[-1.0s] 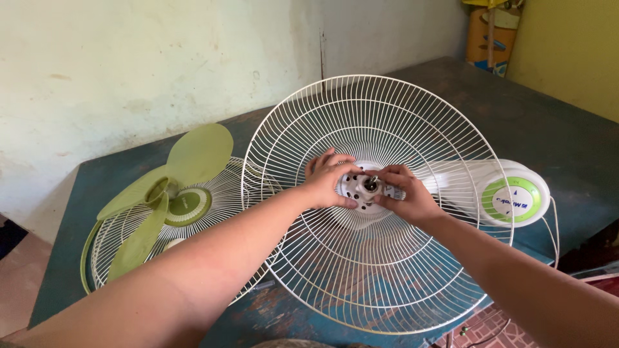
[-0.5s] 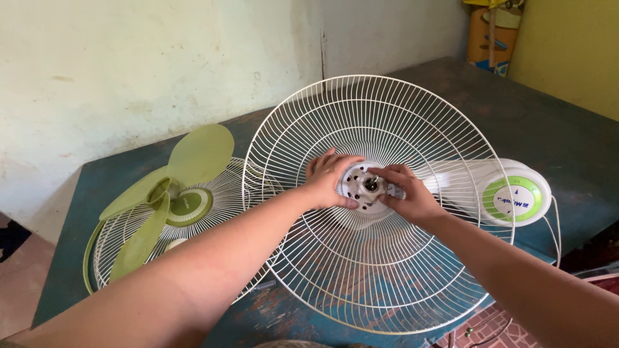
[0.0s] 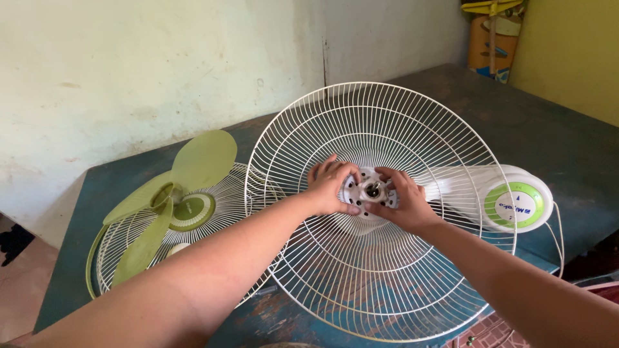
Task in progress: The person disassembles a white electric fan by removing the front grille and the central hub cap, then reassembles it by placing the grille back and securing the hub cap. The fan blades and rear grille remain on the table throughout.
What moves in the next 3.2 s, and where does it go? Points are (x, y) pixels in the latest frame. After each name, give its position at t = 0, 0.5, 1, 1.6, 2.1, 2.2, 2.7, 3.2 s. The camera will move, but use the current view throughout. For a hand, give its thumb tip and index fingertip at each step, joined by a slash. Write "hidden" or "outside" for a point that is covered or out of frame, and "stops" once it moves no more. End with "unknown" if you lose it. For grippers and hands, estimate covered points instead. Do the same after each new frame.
right hand: (368, 211)/(379, 172) (370, 213)/(376, 180) (368, 215)/(381, 179) (374, 218)/(380, 179) (385, 211)/(373, 178) (384, 207)/(375, 177) (376, 212)/(390, 191) (380, 209)/(384, 187)

